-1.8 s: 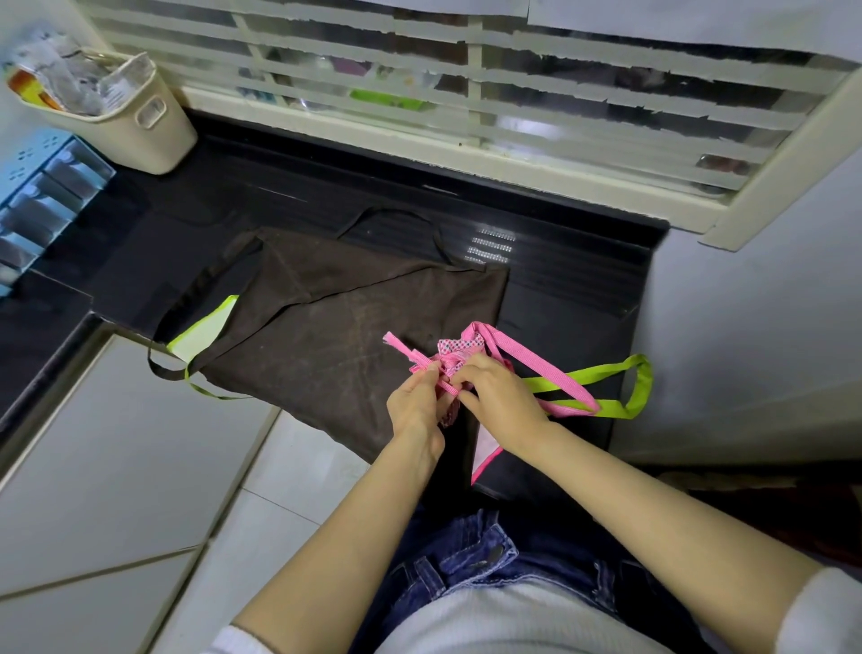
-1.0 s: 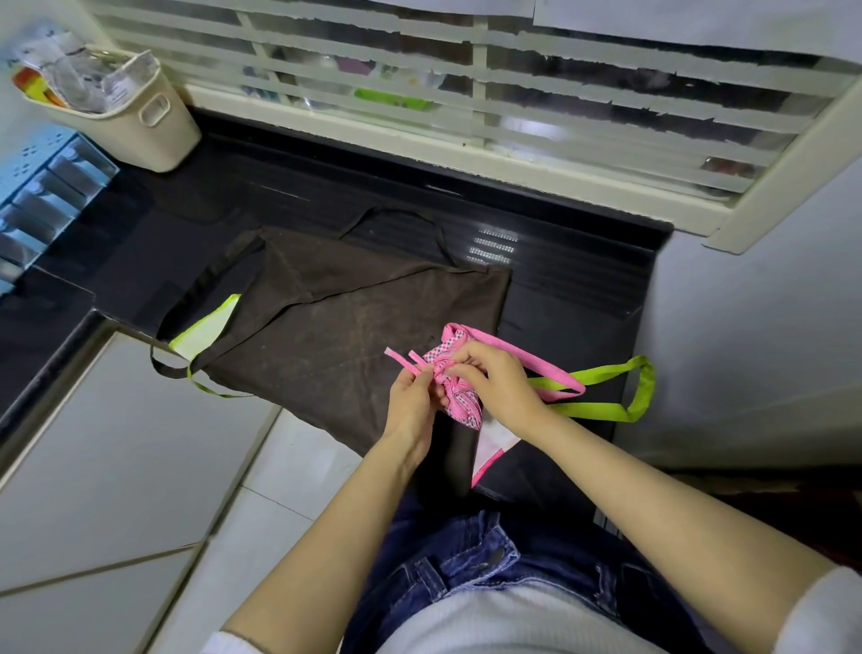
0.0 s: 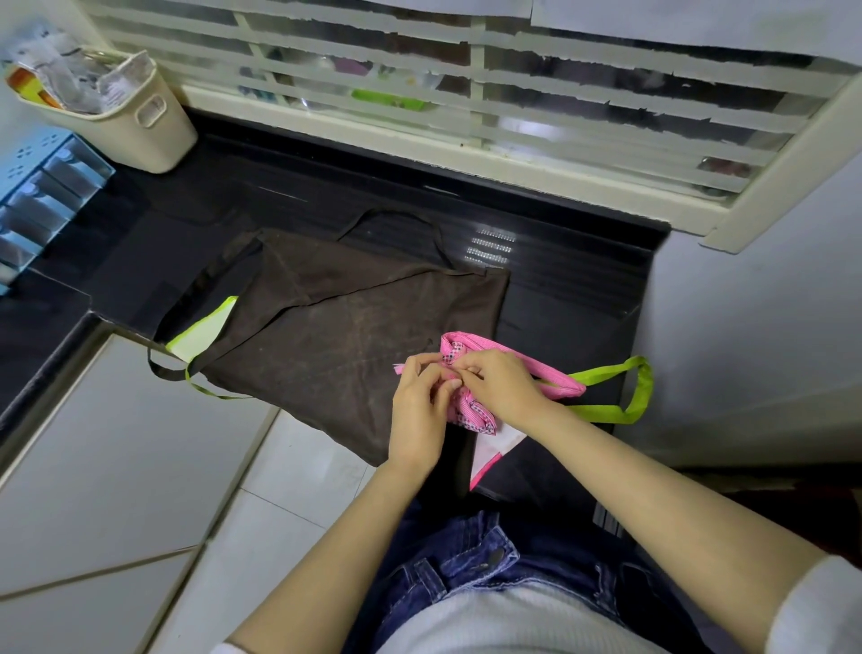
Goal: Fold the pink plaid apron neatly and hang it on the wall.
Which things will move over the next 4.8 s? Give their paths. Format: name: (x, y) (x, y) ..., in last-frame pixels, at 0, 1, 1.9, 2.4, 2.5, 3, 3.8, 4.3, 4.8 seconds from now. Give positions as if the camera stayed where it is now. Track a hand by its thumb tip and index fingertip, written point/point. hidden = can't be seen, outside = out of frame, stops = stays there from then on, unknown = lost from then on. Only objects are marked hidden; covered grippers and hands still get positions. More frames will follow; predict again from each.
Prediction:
left hand: (447, 378)/(457, 382) (446, 361)/(444, 372) (463, 400)/(461, 403) (459, 393)/(461, 399) (456, 395)/(458, 401) (442, 386)/(457, 381) (441, 389)/(446, 401) (439, 392)/(443, 402) (452, 414)/(445, 406)
right hand: (459, 369)/(448, 378) (459, 381)/(470, 403) (458, 401)/(455, 402) (468, 382)/(468, 379) (463, 380)/(461, 366) (458, 384)/(457, 383) (483, 374)/(489, 379) (495, 364)/(505, 369) (515, 372)/(506, 340)

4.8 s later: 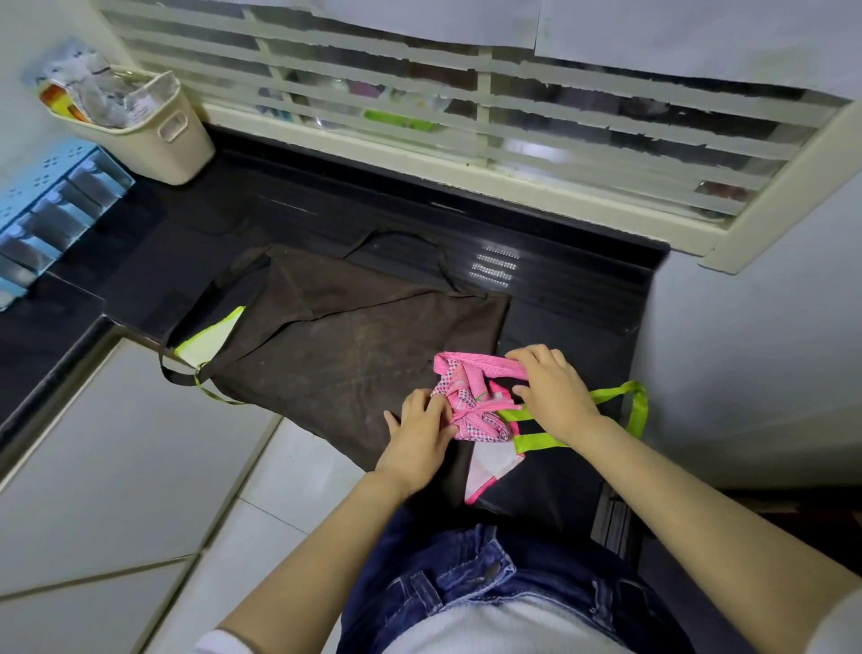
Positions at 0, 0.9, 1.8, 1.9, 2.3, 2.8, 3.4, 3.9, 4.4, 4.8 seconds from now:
pink plaid apron: (474, 399) (488, 327) (369, 283) (345, 275) (326, 245) (306, 236) (113, 115) outside outside outside
left hand: (452, 424)/(446, 417) (464, 349)/(462, 332) (328, 359)/(323, 308) (315, 346)/(309, 298) (287, 303)/(292, 267) (201, 103)/(203, 97) outside outside unknown
right hand: (516, 384)/(507, 353) (505, 264)/(501, 277) (307, 210)/(301, 234) (290, 216)/(266, 227) (238, 154)/(238, 168) (154, 72)/(180, 85) outside outside unknown

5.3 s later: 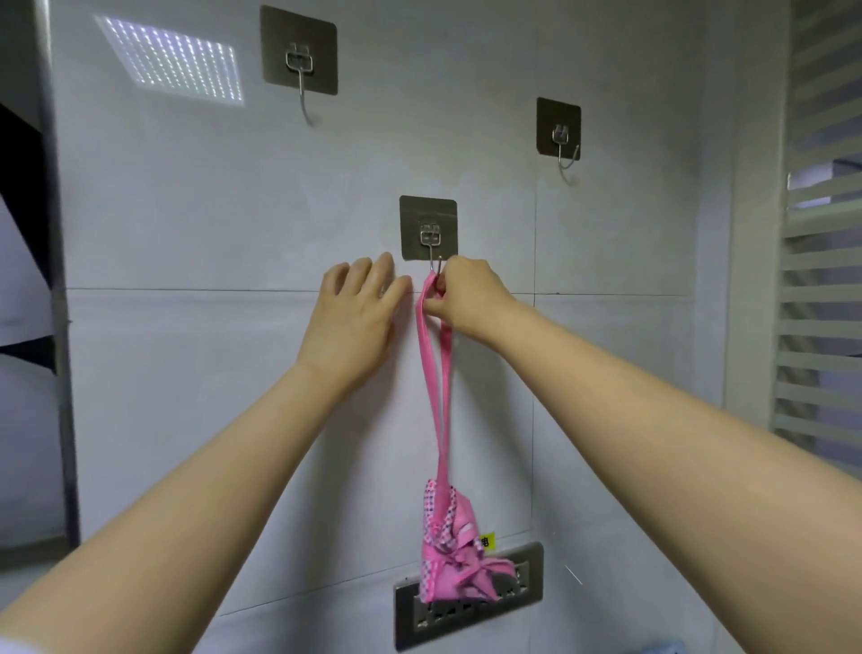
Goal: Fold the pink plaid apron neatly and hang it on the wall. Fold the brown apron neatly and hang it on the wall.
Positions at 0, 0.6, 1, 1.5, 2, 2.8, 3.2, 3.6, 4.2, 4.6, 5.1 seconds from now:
left hand: (375, 314)/(391, 286) (375, 372)/(392, 334) (444, 642)/(448, 580) outside unknown
right hand: (429, 301)/(445, 302) (479, 398)/(466, 357) outside outside unknown

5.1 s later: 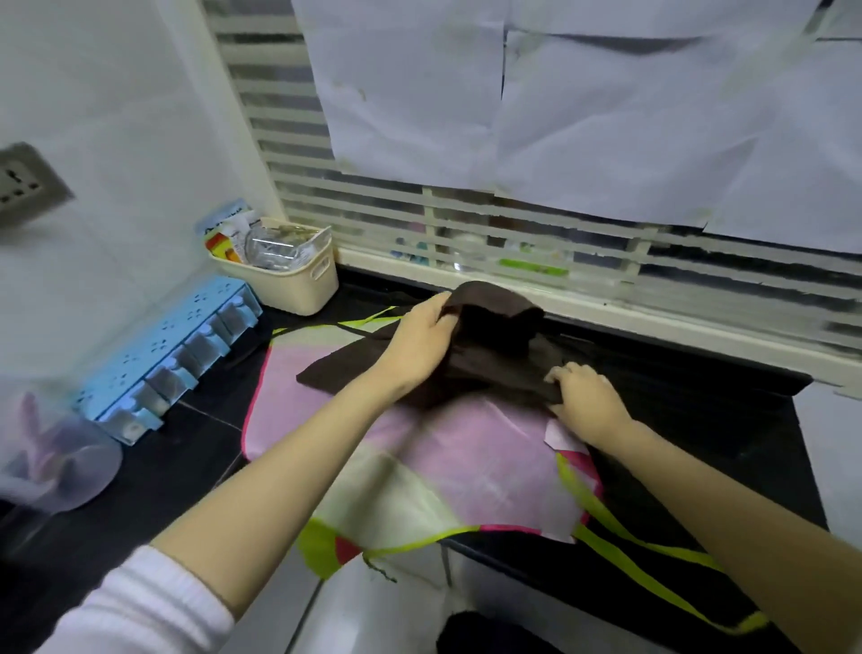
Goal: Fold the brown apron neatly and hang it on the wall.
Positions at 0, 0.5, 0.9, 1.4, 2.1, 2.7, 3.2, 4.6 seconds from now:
brown apron: (465, 348) (443, 335) (450, 381) (500, 382) (343, 520) outside outside outside
left hand: (459, 317)/(471, 321) (343, 337)/(376, 309) (416, 365)/(385, 315) (435, 377)/(440, 375) outside unknown
right hand: (543, 401)/(546, 374) (593, 251)/(561, 203) (534, 420)/(540, 371) (644, 290)/(613, 258) (513, 377)/(484, 250) outside outside (613, 617)/(611, 644)

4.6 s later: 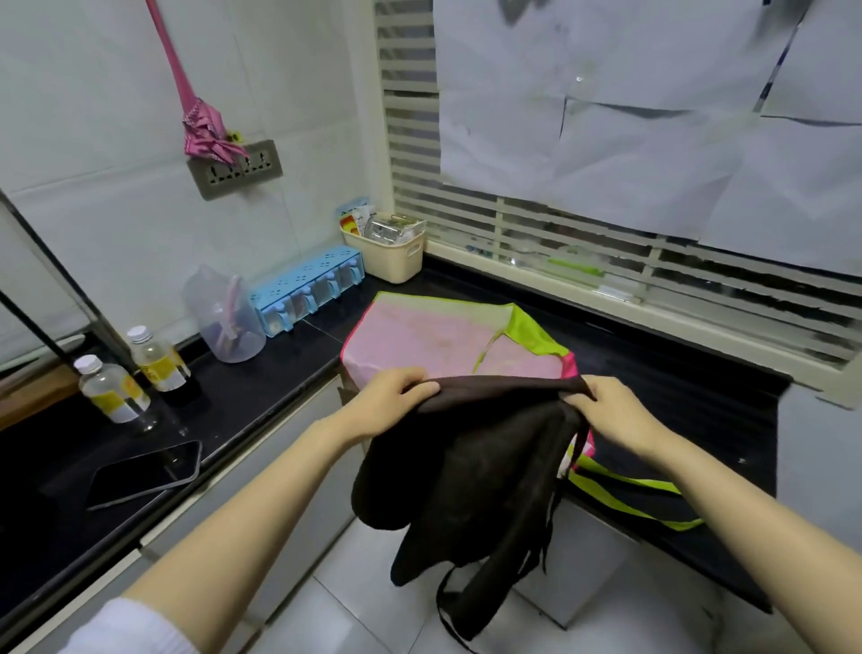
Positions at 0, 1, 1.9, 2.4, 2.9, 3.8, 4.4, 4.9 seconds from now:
brown apron: (471, 472) (549, 337) (543, 384) (539, 386) (539, 397) (543, 379) (531, 365) (539, 369)
left hand: (437, 384)/(423, 399) (449, 206)/(459, 199) (466, 315)/(476, 312) (485, 330)/(490, 339) (495, 380)/(481, 394) (494, 310)/(489, 312) (526, 369)/(536, 344) (536, 390)/(547, 375)
right hand: (559, 396)/(555, 406) (663, 208)/(667, 213) (625, 343)/(626, 340) (604, 361)/(602, 362) (586, 402)/(590, 412) (621, 321)/(625, 324) (573, 385)/(574, 353) (653, 420)/(692, 408)

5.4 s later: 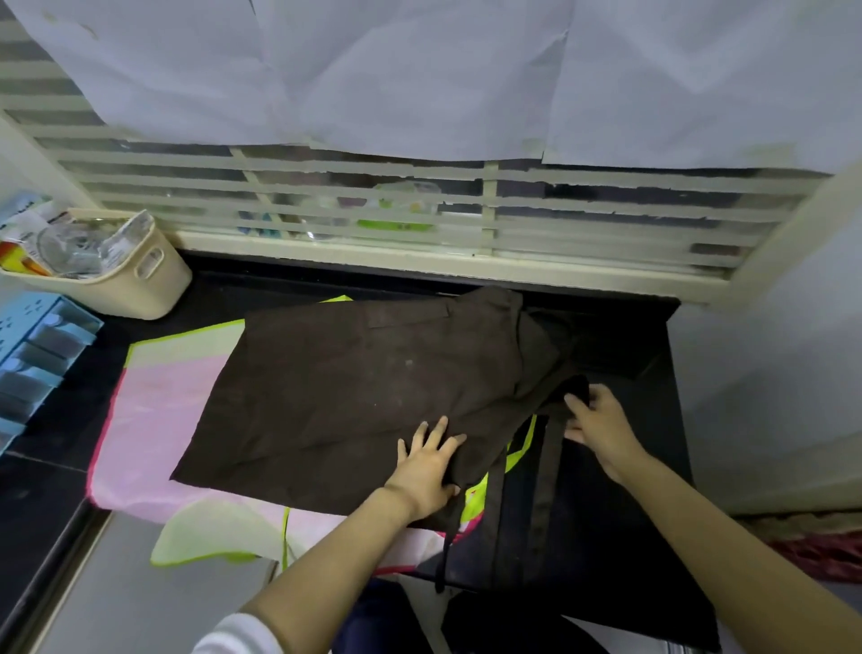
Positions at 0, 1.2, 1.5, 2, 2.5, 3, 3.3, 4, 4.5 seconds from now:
brown apron: (391, 402) (389, 409) (385, 409) (384, 401) (386, 396) (395, 395) (416, 399) (449, 401) (454, 405)
left hand: (453, 486)/(462, 429) (465, 409)/(470, 394) (472, 399)/(476, 373) (524, 348)/(509, 343) (486, 336)/(497, 331) (446, 324)/(467, 317) (429, 305)/(445, 295) (536, 339)/(528, 337) (439, 459)/(457, 416)
right hand: (566, 395)/(567, 390) (553, 436)/(550, 431) (573, 369)/(589, 356) (546, 344)/(554, 303) (535, 329)/(529, 321) (505, 326)/(512, 325) (551, 331)/(561, 334) (687, 295)/(680, 296) (503, 461)/(491, 423)

